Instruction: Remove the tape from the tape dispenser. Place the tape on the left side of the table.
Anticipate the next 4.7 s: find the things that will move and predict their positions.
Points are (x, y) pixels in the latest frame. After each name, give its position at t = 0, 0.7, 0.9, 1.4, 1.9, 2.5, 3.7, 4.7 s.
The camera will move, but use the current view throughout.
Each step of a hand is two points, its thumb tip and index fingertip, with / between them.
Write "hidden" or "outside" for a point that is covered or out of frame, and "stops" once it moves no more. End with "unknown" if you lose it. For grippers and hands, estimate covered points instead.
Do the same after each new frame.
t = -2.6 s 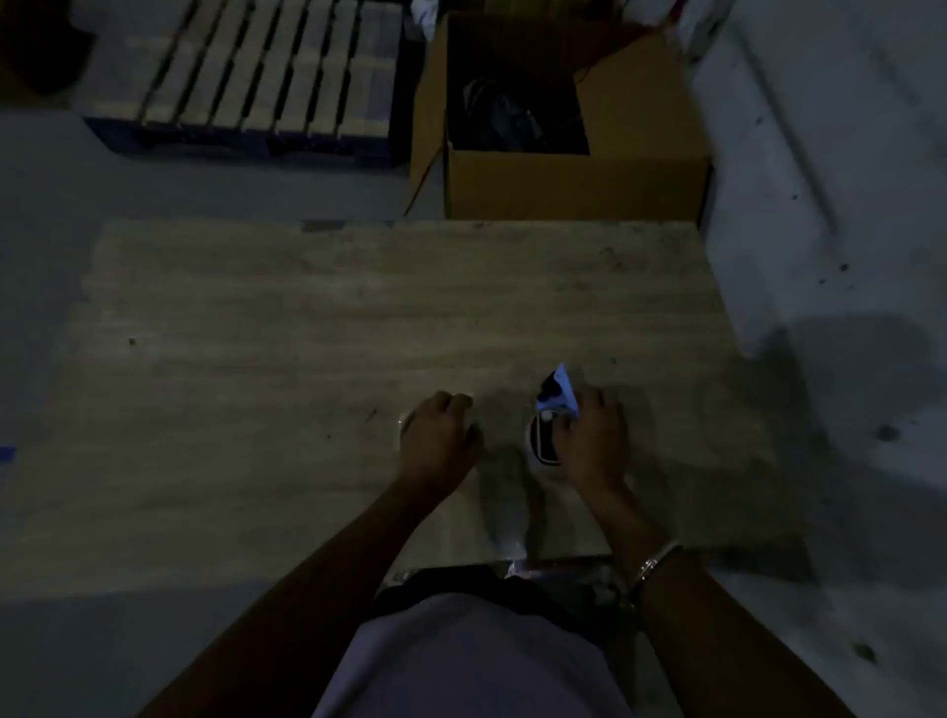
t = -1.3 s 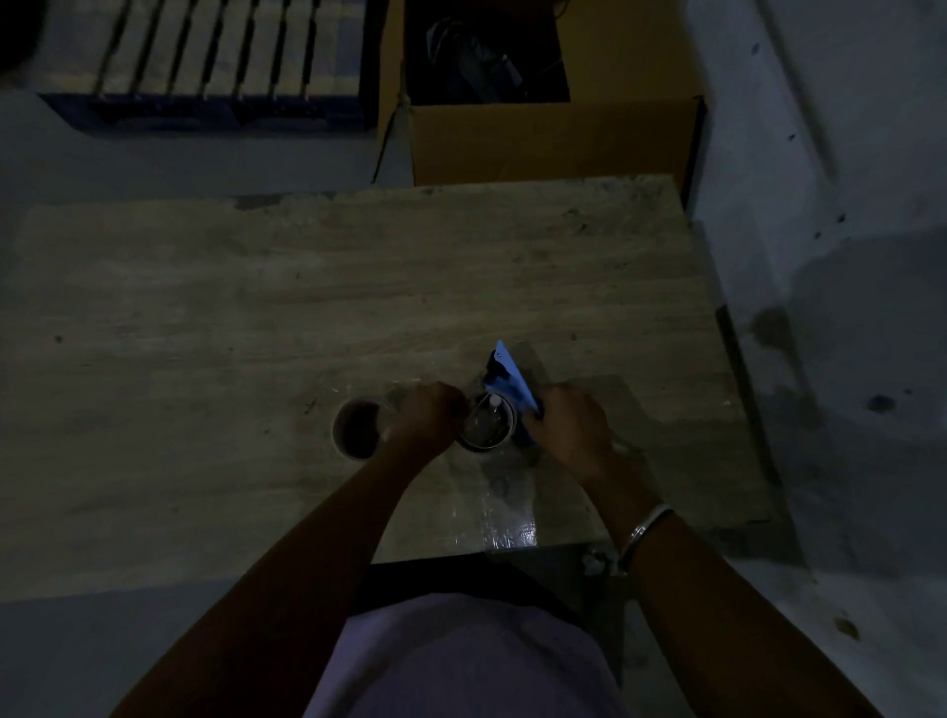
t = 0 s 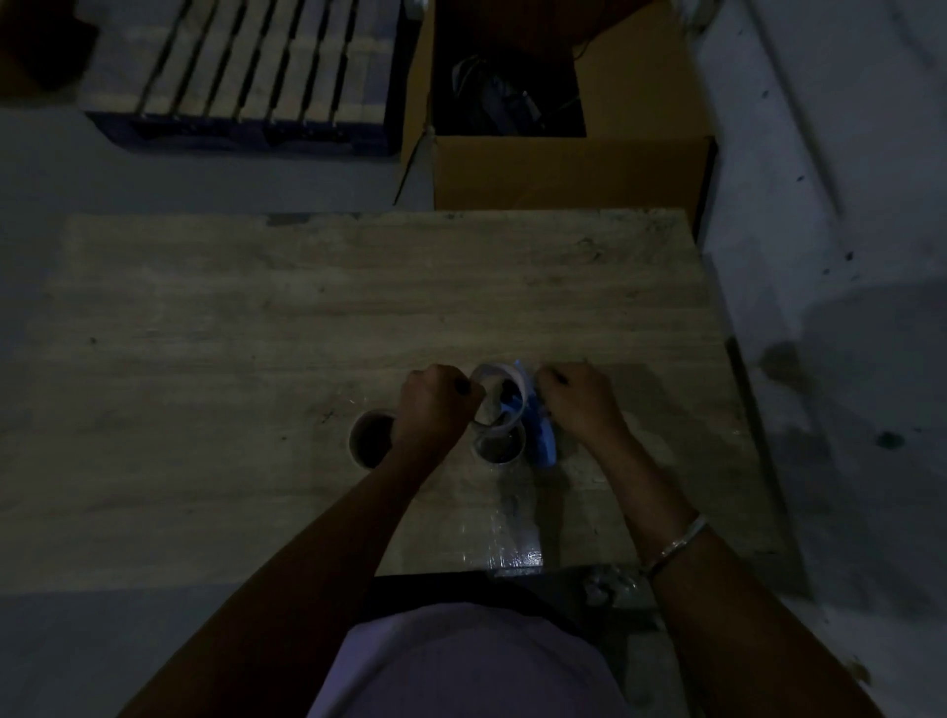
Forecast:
white tape roll with blue print: (499, 397) (487, 362) (476, 355) (429, 323) (283, 302) (115, 304) (29, 351) (45, 355)
left hand: (474, 385)/(465, 402) (459, 363)/(467, 352) (450, 361)/(458, 345) (351, 337)/(340, 323) (196, 358)/(135, 322) (62, 373)/outside (13, 392)/outside (194, 366)/(143, 319)
right hand: (542, 372)/(545, 400) (502, 350)/(499, 357) (484, 327)/(486, 345) (407, 339)/(450, 298) (248, 325)/(291, 277) (72, 328)/(111, 275) outside/(25, 307) (218, 340)/(251, 260)

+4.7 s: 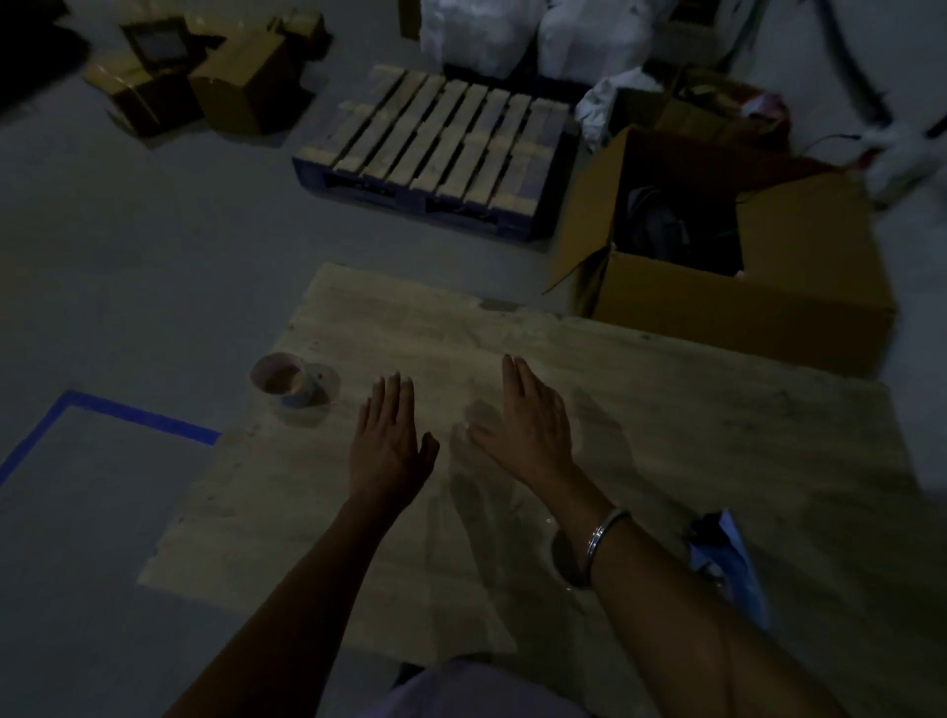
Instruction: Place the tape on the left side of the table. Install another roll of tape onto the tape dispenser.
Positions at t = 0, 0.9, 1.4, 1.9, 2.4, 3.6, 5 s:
blue tape dispenser: (728, 570) (728, 570) (728, 570) (728, 570) (728, 570) (729, 546) (716, 548)
clear tape roll: (568, 554) (568, 554) (581, 556) (588, 556) (664, 547) (714, 584) (699, 591)
left hand: (438, 437)/(408, 384) (589, 538)/(561, 476) (565, 542)/(535, 523) (568, 539)/(550, 560) (619, 527)/(633, 539) (694, 573)/(686, 587) (659, 576)/(675, 586)
right hand: (474, 423)/(519, 357) (646, 538)/(665, 509) (613, 555)/(629, 564) (619, 550)/(618, 558) (701, 552)/(709, 570) (744, 583)/(752, 580) (720, 584)/(739, 543)

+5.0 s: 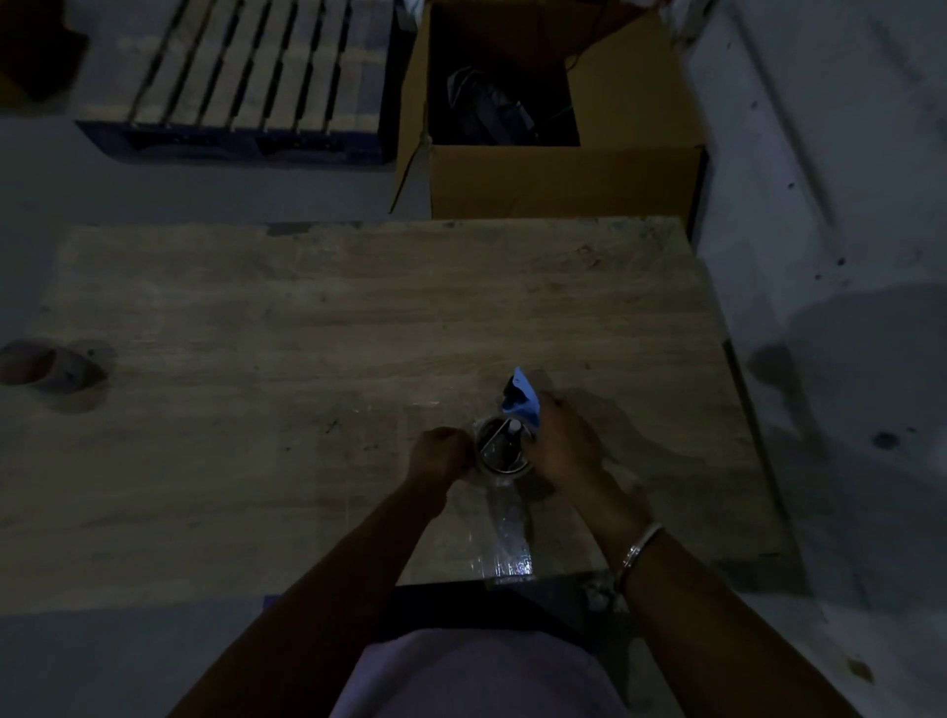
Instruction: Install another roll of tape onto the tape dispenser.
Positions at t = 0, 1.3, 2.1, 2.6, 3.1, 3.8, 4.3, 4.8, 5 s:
blue tape dispenser: (521, 406) (484, 495) (499, 484) (484, 501) (473, 510) (467, 536) (464, 519) (470, 526) (471, 529)
left hand: (465, 445)/(476, 450) (469, 427)/(471, 427) (462, 433)/(465, 437) (471, 436)/(475, 426) (467, 431)/(469, 434) (480, 447)/(473, 430) (476, 452)/(475, 451) stops
right hand: (520, 435)/(538, 394) (525, 429)/(540, 401) (532, 428)/(543, 400) (518, 433)/(521, 419) (499, 440)/(499, 436) (493, 457)/(502, 467) (501, 454)/(521, 448) (508, 465)/(520, 437) (522, 463)/(522, 446)

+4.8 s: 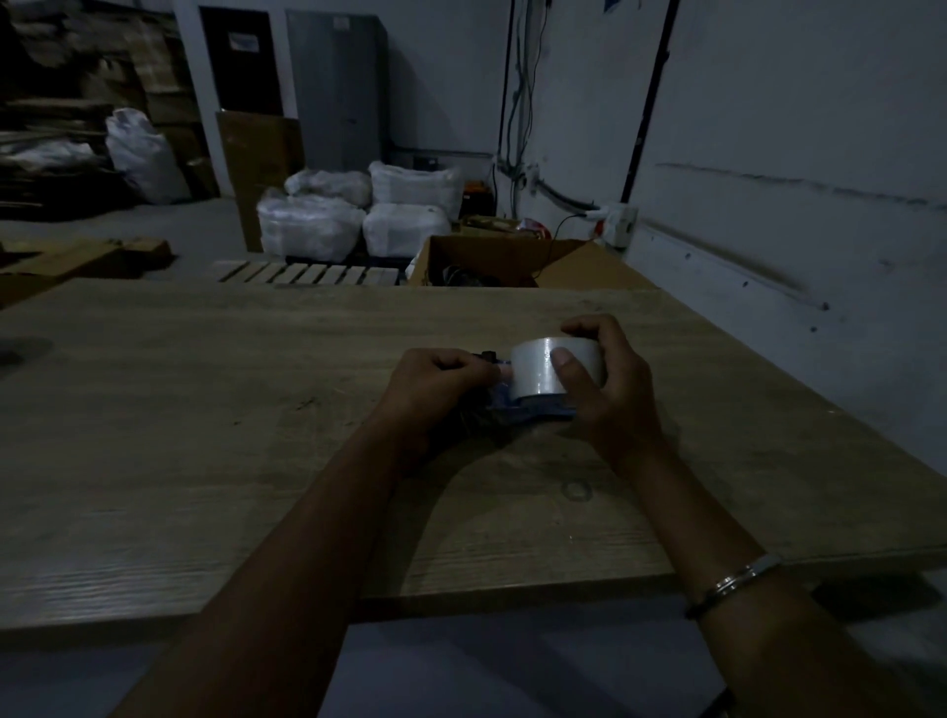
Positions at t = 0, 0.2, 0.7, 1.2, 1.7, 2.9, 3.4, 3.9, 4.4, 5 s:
clear tape roll: (555, 370) (561, 367) (553, 364) (561, 362) (553, 356) (563, 351) (562, 354) (561, 350) (568, 351) (573, 349)
left hand: (504, 370)/(502, 377) (509, 369)/(505, 381) (501, 362)/(496, 378) (489, 363)/(495, 379) (483, 358)/(485, 372) (477, 344)/(483, 364) (466, 325)/(505, 371) (495, 355)/(488, 373) (498, 355)/(488, 370) (483, 357)/(478, 368)
right hand: (561, 348)/(568, 329) (580, 336)/(573, 338) (533, 362)/(550, 314) (573, 340)/(565, 315) (537, 350)/(560, 304) (574, 324)/(579, 326) (569, 328)/(582, 326) (581, 320)/(593, 305) (559, 322)/(589, 315) (596, 315)/(595, 322)

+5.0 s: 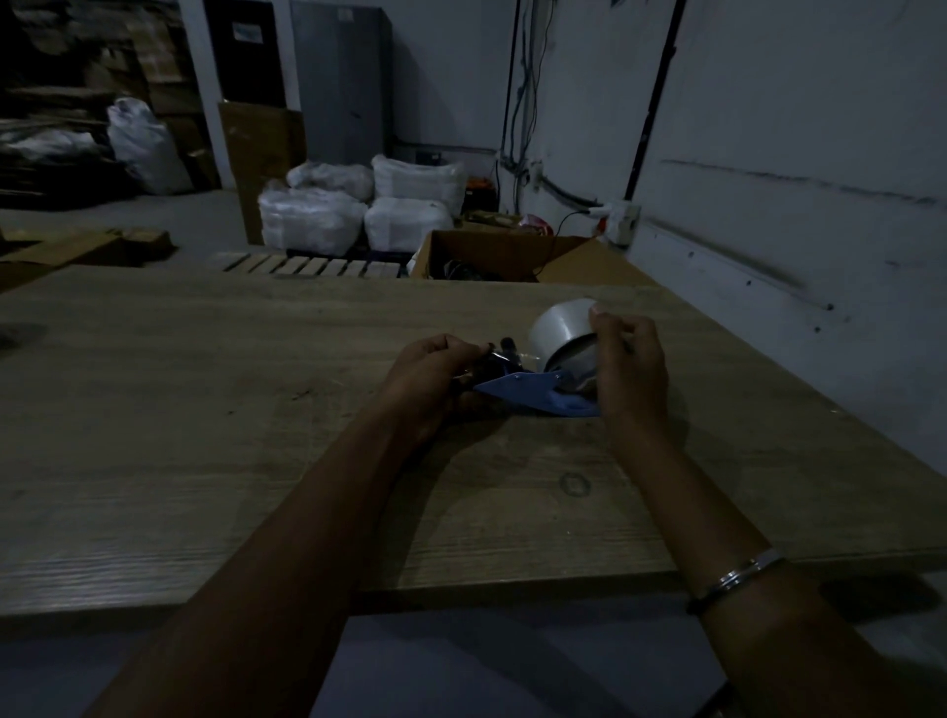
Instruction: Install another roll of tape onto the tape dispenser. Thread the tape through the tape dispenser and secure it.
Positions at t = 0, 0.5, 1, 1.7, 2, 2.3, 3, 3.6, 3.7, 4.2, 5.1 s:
blue tape dispenser: (536, 388) (537, 385) (535, 382) (542, 383) (530, 396) (522, 395) (494, 373) (492, 365) stops
clear tape roll: (574, 343) (582, 342) (582, 340) (587, 341) (576, 346) (572, 359) (539, 381) (526, 387) (525, 387) (530, 401) (536, 408)
left hand: (483, 350)/(478, 361) (483, 346)/(472, 357) (467, 347)/(470, 353) (470, 339)/(479, 338) (466, 327)/(478, 347) (475, 318)/(475, 341) (461, 317)/(448, 314) (464, 336)/(462, 340) (467, 335)/(463, 341) (466, 325)/(458, 337) (464, 325)/(471, 331)
right hand: (599, 309)/(597, 316) (568, 315)/(606, 305) (601, 306)/(612, 297) (592, 316)/(617, 309) (562, 332)/(594, 306) (568, 339)/(578, 316) (540, 360)/(526, 340) (497, 383)/(512, 366) (501, 377)/(513, 364) (495, 359)/(508, 346) (482, 366)/(499, 362)

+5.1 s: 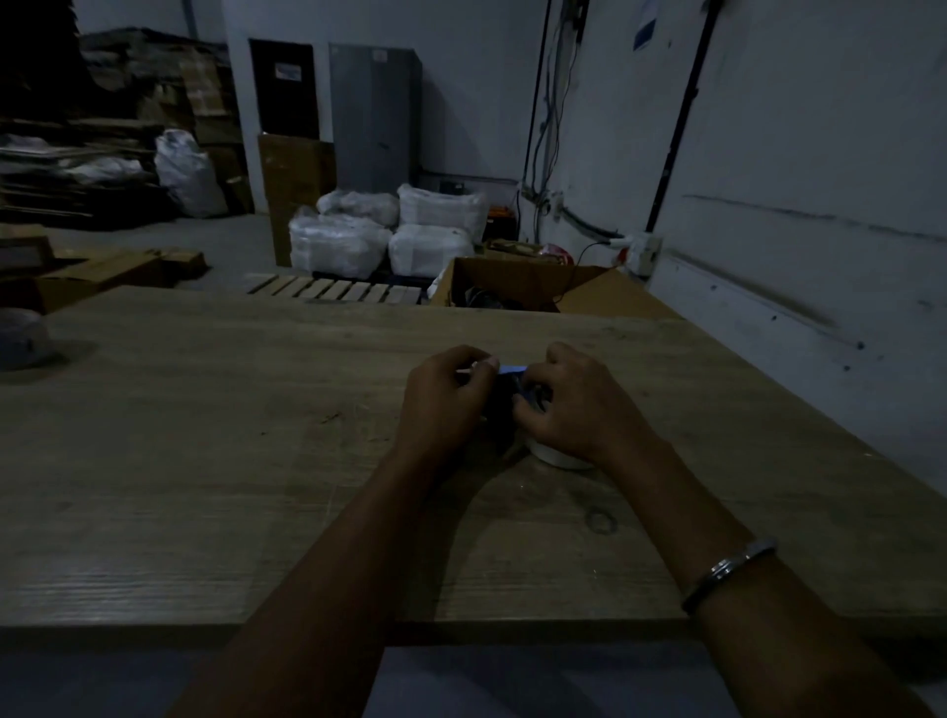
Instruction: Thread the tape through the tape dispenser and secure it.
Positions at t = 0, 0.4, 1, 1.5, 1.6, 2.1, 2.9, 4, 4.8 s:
left hand: (491, 356)/(497, 361) (489, 375)/(505, 374) (451, 370)/(482, 374) (498, 377)/(492, 380) (500, 378)/(493, 380) (485, 377)/(483, 375) (467, 388)/(463, 387) (469, 383)/(465, 381) (462, 388)/(464, 383)
right hand: (508, 397)/(523, 393) (510, 393)/(525, 396) (512, 390)/(523, 391) (519, 394)/(529, 398) (513, 398)/(527, 399) (516, 398)/(533, 384) (522, 423)/(536, 384) (534, 414)/(545, 384) (544, 420)/(542, 379)

